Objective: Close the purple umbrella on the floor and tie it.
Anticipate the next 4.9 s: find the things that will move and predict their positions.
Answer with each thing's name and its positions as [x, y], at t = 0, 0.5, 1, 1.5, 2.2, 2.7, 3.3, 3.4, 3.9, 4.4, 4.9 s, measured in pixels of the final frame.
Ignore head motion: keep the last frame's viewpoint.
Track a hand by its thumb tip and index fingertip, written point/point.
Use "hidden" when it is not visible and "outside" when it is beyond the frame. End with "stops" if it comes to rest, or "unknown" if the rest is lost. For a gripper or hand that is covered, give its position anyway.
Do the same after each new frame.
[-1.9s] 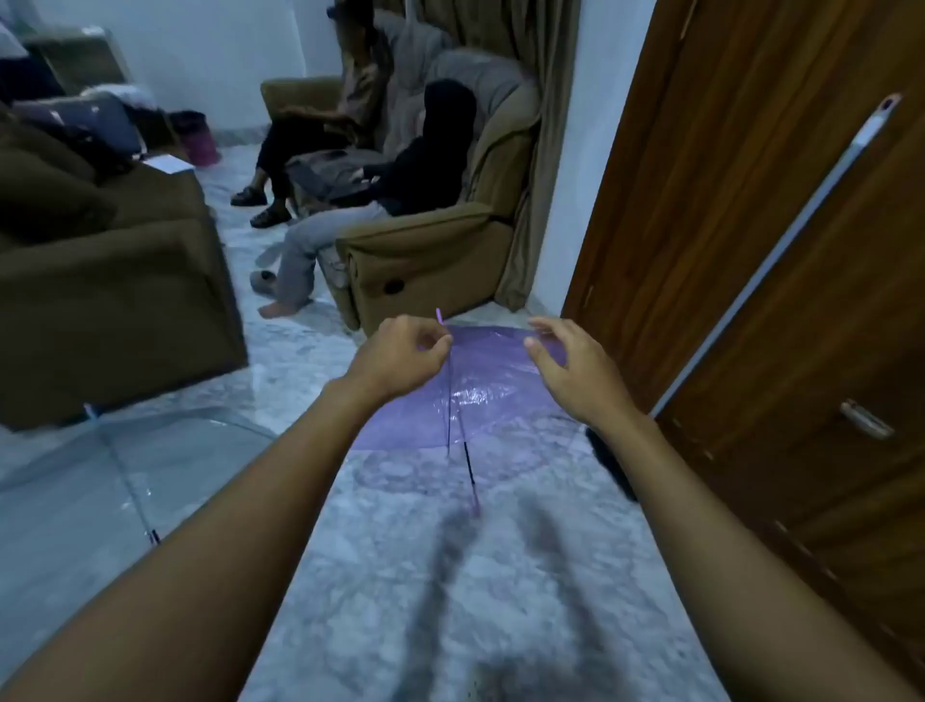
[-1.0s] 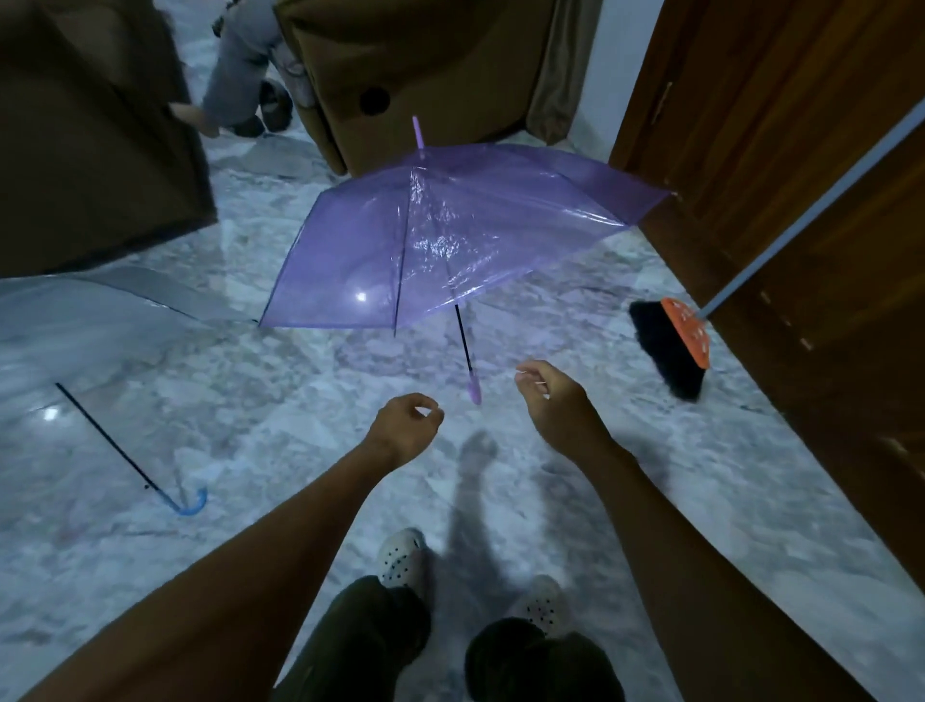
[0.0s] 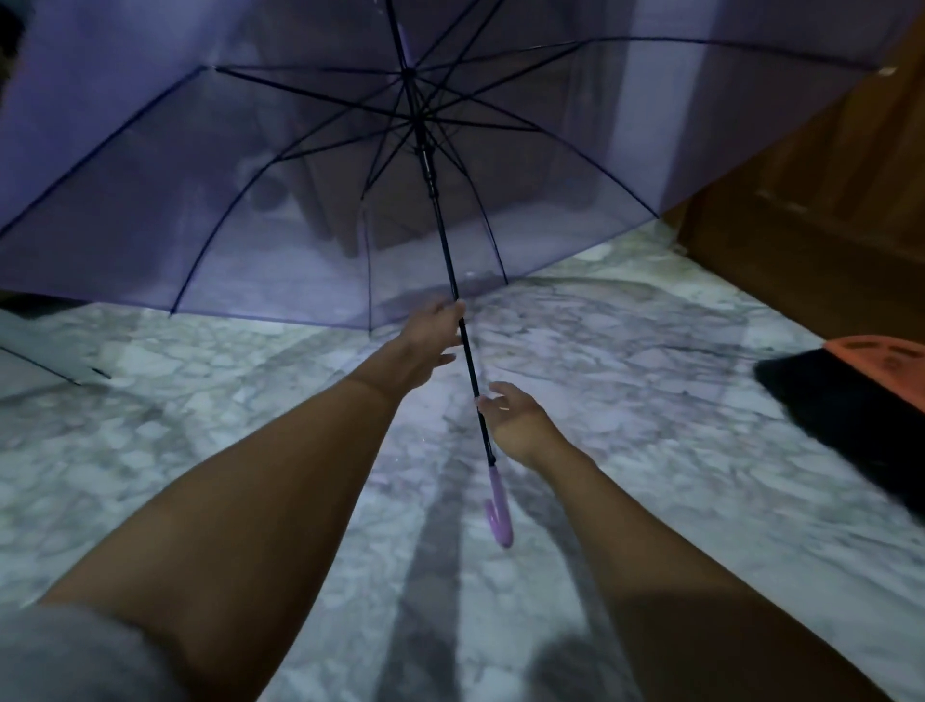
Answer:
purple umbrella: [431, 181] [424, 147] [365, 117] [357, 120] [360, 86] [435, 71] [558, 62] [575, 60] [596, 65] [649, 116] [511, 165]
left hand: [466, 301]/[457, 306] [486, 266]/[489, 278] [380, 148]/[417, 175] [391, 152]/[409, 162] [422, 161]/[426, 168] [485, 164]/[477, 170] [575, 189]/[595, 214] [591, 196]/[615, 221] [628, 193]/[658, 218] [625, 227]/[623, 292] [560, 140]/[566, 161]
right hand: [480, 392]/[487, 384] [497, 307]/[482, 332] [494, 309]/[504, 361] [495, 303]/[498, 356] [523, 323]/[512, 367] [521, 307]/[518, 329] [579, 240]/[549, 291] [593, 245]/[571, 299] [632, 230]/[621, 288] [720, 248]/[713, 328] [750, 267]/[841, 356]

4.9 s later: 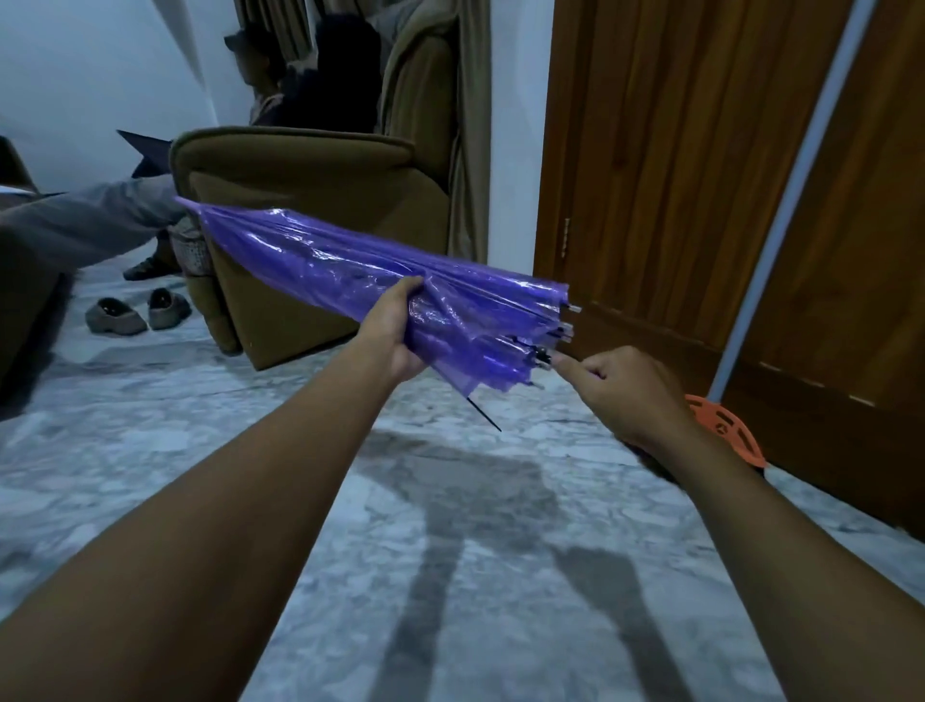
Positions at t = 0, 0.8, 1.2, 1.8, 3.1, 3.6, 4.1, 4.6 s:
purple umbrella: [409, 294] [520, 283] outside hidden hidden hidden hidden hidden
left hand: [438, 281]/[445, 292] [564, 273]/[571, 281] outside unknown
right hand: [552, 350]/[606, 395] [580, 268]/[588, 301] outside unknown

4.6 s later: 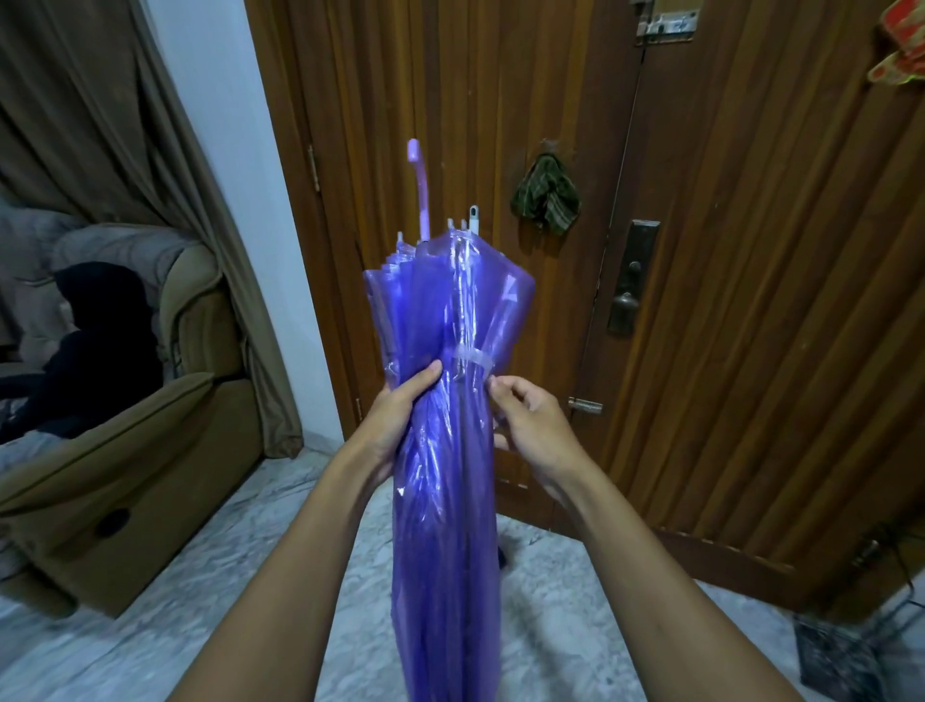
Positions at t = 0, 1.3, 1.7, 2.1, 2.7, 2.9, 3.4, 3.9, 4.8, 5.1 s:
purple umbrella: [445, 427] [421, 447] [423, 440] [430, 438] [436, 439] [429, 441] [432, 448] [437, 425] [442, 441] [439, 450]
left hand: [446, 363]/[446, 369] [445, 418]/[438, 399] [441, 417]/[449, 401] [450, 381]/[429, 375] [466, 420]/[461, 387] [467, 433]/[450, 385] [444, 431]/[422, 380] [437, 424]/[421, 379] [451, 428]/[449, 390] [452, 393]/[394, 348]
right hand: [487, 379]/[477, 395] [461, 394]/[464, 407] [462, 385]/[460, 403] [464, 380]/[455, 396] [458, 391]/[463, 406] [449, 399]/[448, 403] [463, 396]/[462, 398] [457, 391]/[460, 396] [453, 401]/[454, 404] [453, 404]/[455, 413]

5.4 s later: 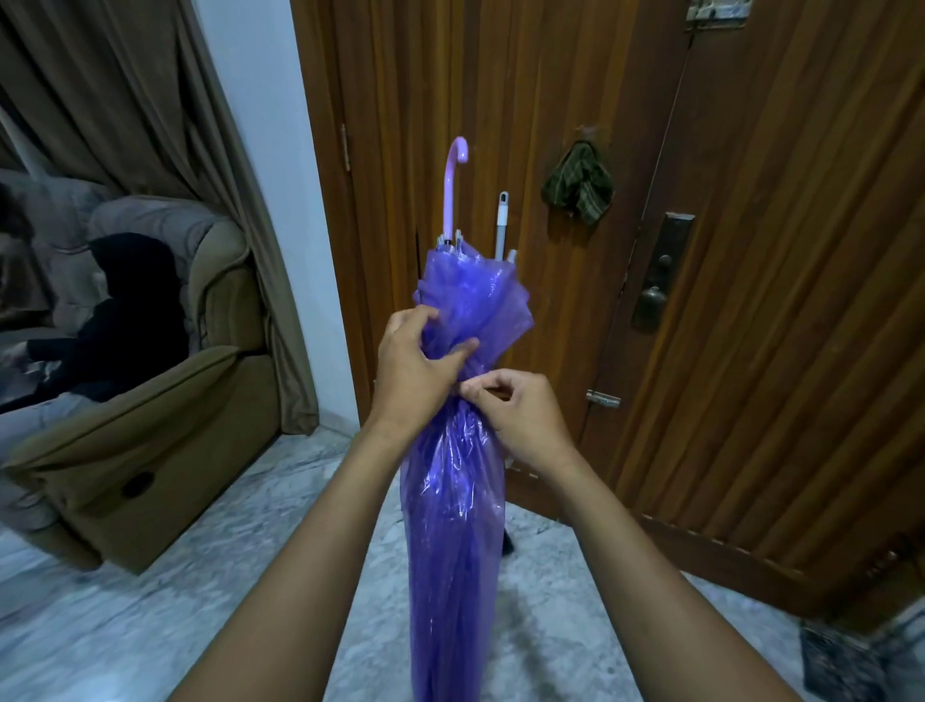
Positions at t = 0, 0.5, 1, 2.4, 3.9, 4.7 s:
purple umbrella: [457, 431] [463, 434] [463, 432] [475, 420] [492, 437] [480, 414]
left hand: [474, 337]/[448, 313] [474, 347]/[418, 306] [485, 429]/[481, 380] [501, 418]/[498, 375] [492, 419]/[490, 386] [477, 414]/[487, 393]
right hand: [463, 385]/[459, 389] [475, 377]/[477, 383] [483, 383]/[480, 384] [509, 384]/[510, 380] [516, 383]/[526, 400] [492, 376]/[497, 378]

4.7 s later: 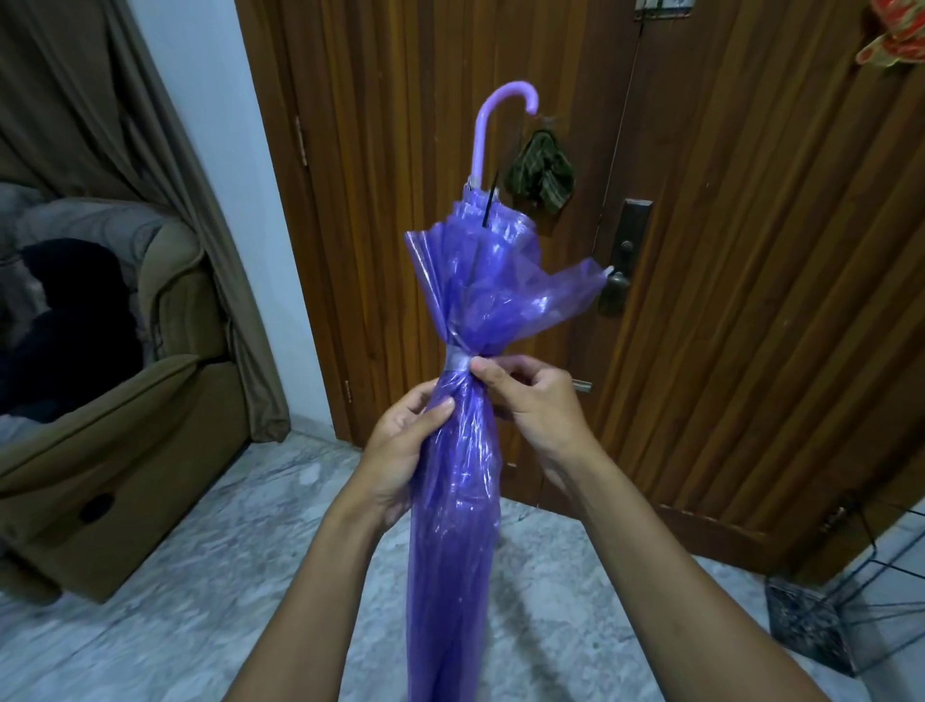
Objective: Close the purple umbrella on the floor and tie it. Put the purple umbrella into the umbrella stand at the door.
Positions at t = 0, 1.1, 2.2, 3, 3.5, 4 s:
purple umbrella: [460, 405] [442, 406] [458, 421] [487, 410] [609, 395] [879, 410]
left hand: [456, 405]/[466, 384] [450, 400]/[463, 370] [461, 388]/[458, 350] [491, 382]/[491, 346] [626, 410]/[613, 356] [887, 453]/[857, 409]
right hand: [470, 366]/[474, 368] [474, 358]/[465, 355] [491, 363]/[474, 362] [514, 355]/[488, 361] [612, 329]/[618, 336] outside

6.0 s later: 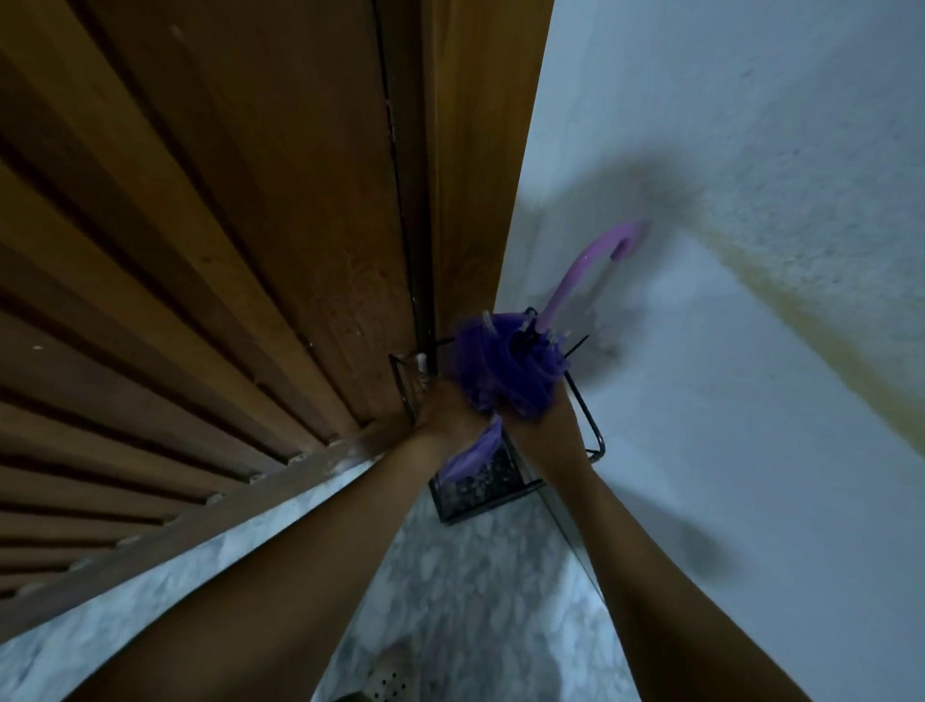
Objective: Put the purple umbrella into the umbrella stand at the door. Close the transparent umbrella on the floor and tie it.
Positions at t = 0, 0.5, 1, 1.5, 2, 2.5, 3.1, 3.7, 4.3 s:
left hand: [489, 407]/[477, 403] [478, 361]/[478, 354] [475, 361]/[477, 346] [382, 283]/[387, 269] unknown
right hand: [498, 402]/[520, 367] [496, 384]/[510, 349] [493, 389]/[516, 358] [517, 243]/[548, 220] unknown

